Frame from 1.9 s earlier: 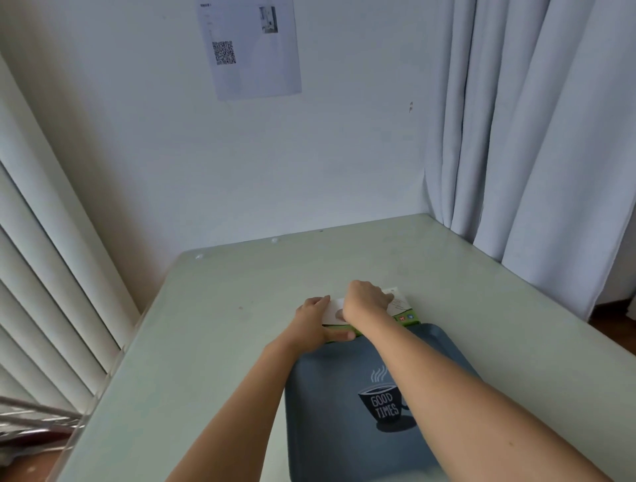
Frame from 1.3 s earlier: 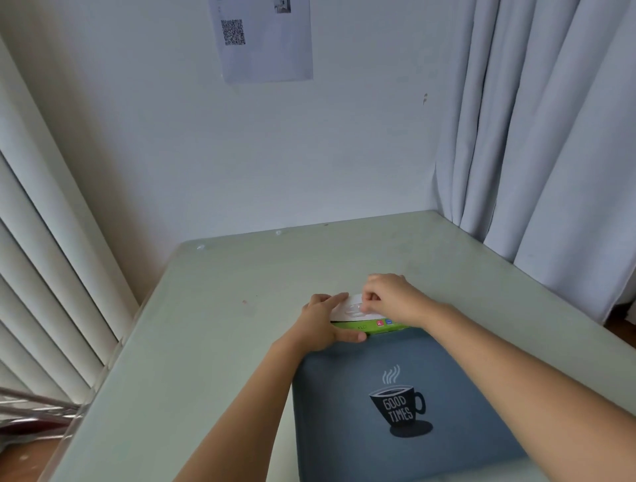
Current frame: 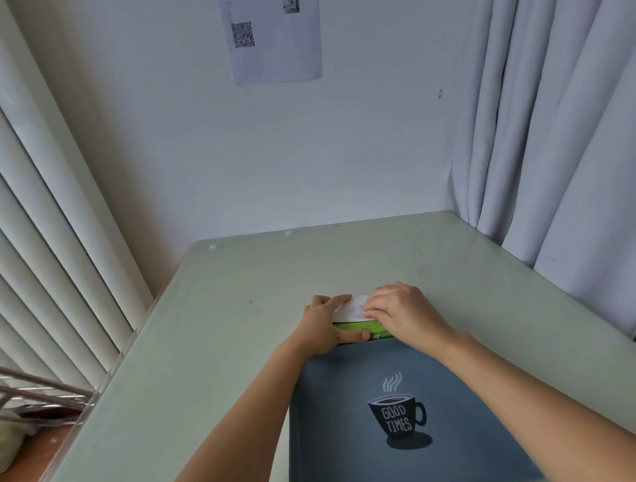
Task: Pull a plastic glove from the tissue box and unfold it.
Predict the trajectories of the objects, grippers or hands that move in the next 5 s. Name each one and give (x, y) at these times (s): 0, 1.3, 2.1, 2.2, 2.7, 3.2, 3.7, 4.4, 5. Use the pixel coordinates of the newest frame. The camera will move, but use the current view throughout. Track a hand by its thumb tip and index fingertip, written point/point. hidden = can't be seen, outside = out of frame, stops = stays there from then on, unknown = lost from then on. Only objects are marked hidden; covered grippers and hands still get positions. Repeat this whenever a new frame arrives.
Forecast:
clear plastic glove: hidden (398, 303) (399, 355) (389, 352) (426, 350) (419, 324) (529, 364) (495, 358) outside
clear plastic glove: hidden hidden hidden hidden hidden hidden (377, 327) (408, 428) (371, 414)
left hand: (368, 335)/(350, 293) (377, 272)/(391, 259) (342, 297)/(352, 267) (336, 294)/(337, 275) (413, 319)/(403, 339) (325, 283)/(331, 292) (329, 330)/(330, 321) (443, 344)/(438, 328) (415, 392)/(418, 410)
right hand: (367, 315)/(368, 320) (436, 279)/(364, 305) (442, 357)/(419, 344) (430, 349)/(423, 343) (385, 348)/(386, 333) (459, 314)/(463, 311) (521, 304)/(469, 272) (460, 318)/(420, 292) (519, 368)/(448, 288)

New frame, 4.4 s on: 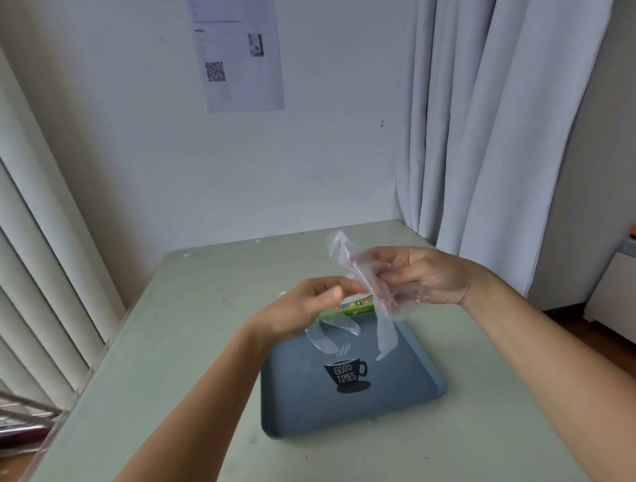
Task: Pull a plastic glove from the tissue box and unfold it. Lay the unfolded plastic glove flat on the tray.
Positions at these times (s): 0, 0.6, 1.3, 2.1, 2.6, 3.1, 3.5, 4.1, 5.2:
clear plastic glove: (380, 290) hidden (324, 372) (339, 364) (334, 356) (333, 358) (351, 374) stops
clear plastic glove: (328, 328) (301, 305) (301, 305) (301, 305) (301, 305) (269, 245) (357, 282) (356, 298) (350, 336)
left hand: (358, 292)/(366, 294) (345, 330)/(341, 331) (287, 349)/(261, 301) (346, 404)/(334, 343) (295, 298)/(269, 305) (262, 243)/(261, 246) (327, 294)/(348, 269) (334, 316)/(344, 289) (345, 299)/(340, 304)
right hand: (375, 281)/(349, 266) (399, 300)/(363, 258) (363, 351)/(349, 335) (362, 377)/(356, 334) (343, 363)/(339, 317) (342, 382)/(333, 335) (348, 369)/(339, 341) (365, 289)/(361, 302) (372, 317)/(349, 291)

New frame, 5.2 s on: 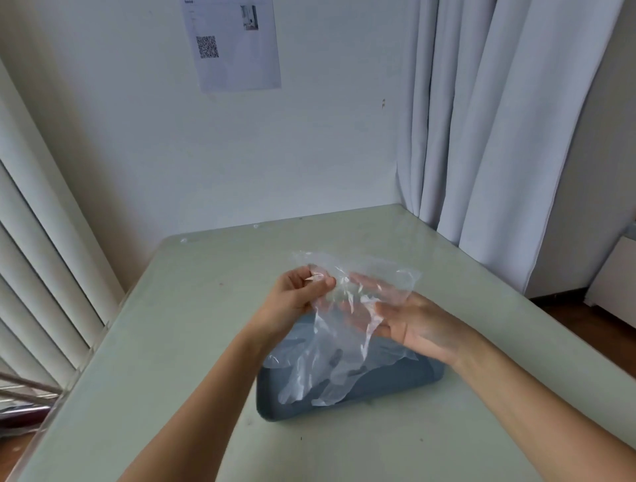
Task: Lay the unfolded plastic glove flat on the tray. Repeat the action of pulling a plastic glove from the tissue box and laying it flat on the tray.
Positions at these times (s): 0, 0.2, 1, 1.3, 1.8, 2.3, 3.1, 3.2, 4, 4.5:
clear plastic glove: (343, 320) (324, 324) (350, 341) (357, 338) (355, 349) (346, 348) (343, 356) stops
left hand: (340, 283)/(336, 288) (329, 292)/(321, 292) (342, 323)/(344, 305) (360, 346)/(361, 316) (374, 369)/(359, 314) (350, 382)/(337, 320) (309, 286)/(299, 266) (317, 293)/(302, 269) (322, 300)/(311, 269) (323, 299)/(310, 269)
right hand: (368, 301)/(345, 275) (380, 262)/(351, 279) (368, 324)/(373, 330) (368, 324)/(377, 327) (365, 320)/(349, 301) (359, 367)/(358, 313) (320, 281)/(342, 282) (309, 285)/(338, 279) (332, 280)/(340, 284) (328, 268)/(335, 271)

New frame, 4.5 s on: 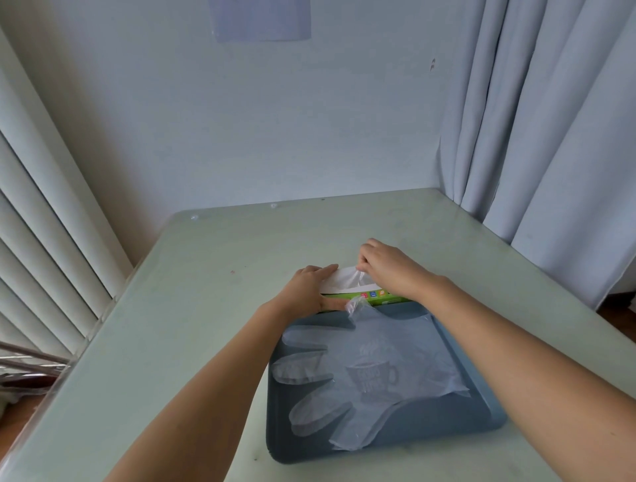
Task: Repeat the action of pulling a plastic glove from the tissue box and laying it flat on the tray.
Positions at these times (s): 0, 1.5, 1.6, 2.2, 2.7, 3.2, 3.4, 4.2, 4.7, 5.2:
clear plastic glove: (353, 277) (378, 230) (375, 239) (404, 252) (396, 235) (391, 255) (388, 264) (380, 250) (359, 259) (371, 255)
clear plastic glove: hidden hidden hidden hidden hidden hidden hidden (483, 269) (459, 287) (491, 335)
left hand: (349, 301)/(335, 262) (348, 298)/(334, 264) (345, 286)/(333, 270) (421, 252)/(397, 218) (390, 215)/(383, 237) (378, 225)/(360, 248) (388, 222)/(354, 251) (349, 212)/(369, 241) (331, 242)/(346, 242) (350, 221)/(363, 226)
right hand: (357, 264)/(366, 269) (409, 190)/(409, 203) (416, 191)/(412, 204) (394, 205)/(395, 223) (398, 238)/(397, 227) (414, 220)/(411, 228) (400, 246)/(403, 234) (458, 200)/(456, 227) (453, 262)/(483, 262) (451, 329)/(458, 299)

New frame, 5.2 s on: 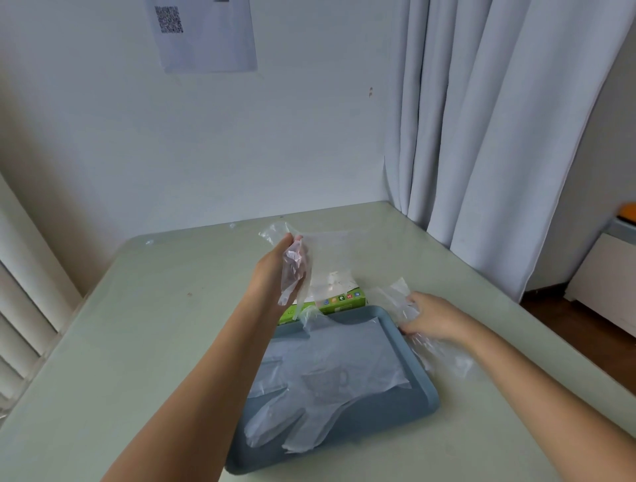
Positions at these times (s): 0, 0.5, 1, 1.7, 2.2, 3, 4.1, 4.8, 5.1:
clear plastic glove: (316, 266) (314, 275) (320, 304) (381, 316) (351, 322) (321, 372) (339, 358) (327, 368) (323, 375)
clear plastic glove: (422, 330) (434, 343) (464, 441) stops
left hand: (296, 236)/(306, 241) (315, 245)/(343, 256) (338, 284)/(345, 288) (365, 317)/(342, 252) (283, 298)/(332, 327) (281, 341)/(275, 373) (358, 420)/(334, 364) (281, 397)/(311, 379) (244, 464)/(270, 468)
right hand: (397, 329)/(403, 301) (426, 341)/(430, 323) (427, 245)/(429, 270) (351, 302)/(332, 311) (364, 283)/(335, 293) (360, 345)/(364, 346) (374, 335)/(376, 342) stops

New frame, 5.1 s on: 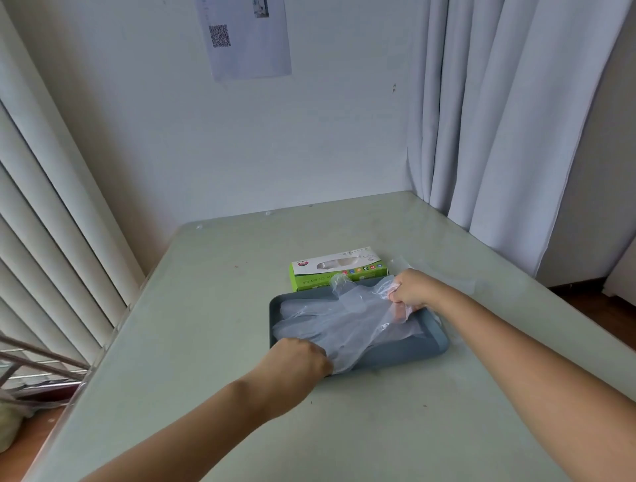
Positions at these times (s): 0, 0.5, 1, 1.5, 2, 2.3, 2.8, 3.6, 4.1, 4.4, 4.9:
clear plastic glove: (350, 323) (366, 320) (361, 313) (359, 315) (360, 314) (356, 317) (357, 319) (376, 317) stops
clear plastic glove: (437, 280) (437, 280) (437, 280) (437, 280) (437, 280) (437, 280) (437, 280) (437, 280) (444, 283) (466, 276) (450, 240)
left hand: (287, 383)/(308, 389) (360, 329)/(363, 307) (363, 338)/(368, 309) (361, 335)/(368, 308) (363, 337)/(371, 311) (367, 342)/(360, 304) (364, 351)/(361, 283) (345, 323)/(335, 279) (393, 282)/(392, 286) (432, 263)/(416, 279) (418, 228)/(420, 236)
right hand: (393, 301)/(396, 301) (387, 306)/(391, 303) (356, 296)/(370, 294) (346, 298)/(347, 294) (342, 275)/(335, 271) (366, 285)/(353, 286) (382, 328)/(368, 308) (450, 276)/(449, 269) (448, 288)/(456, 286) (456, 256)/(461, 245) (460, 236)/(448, 218)

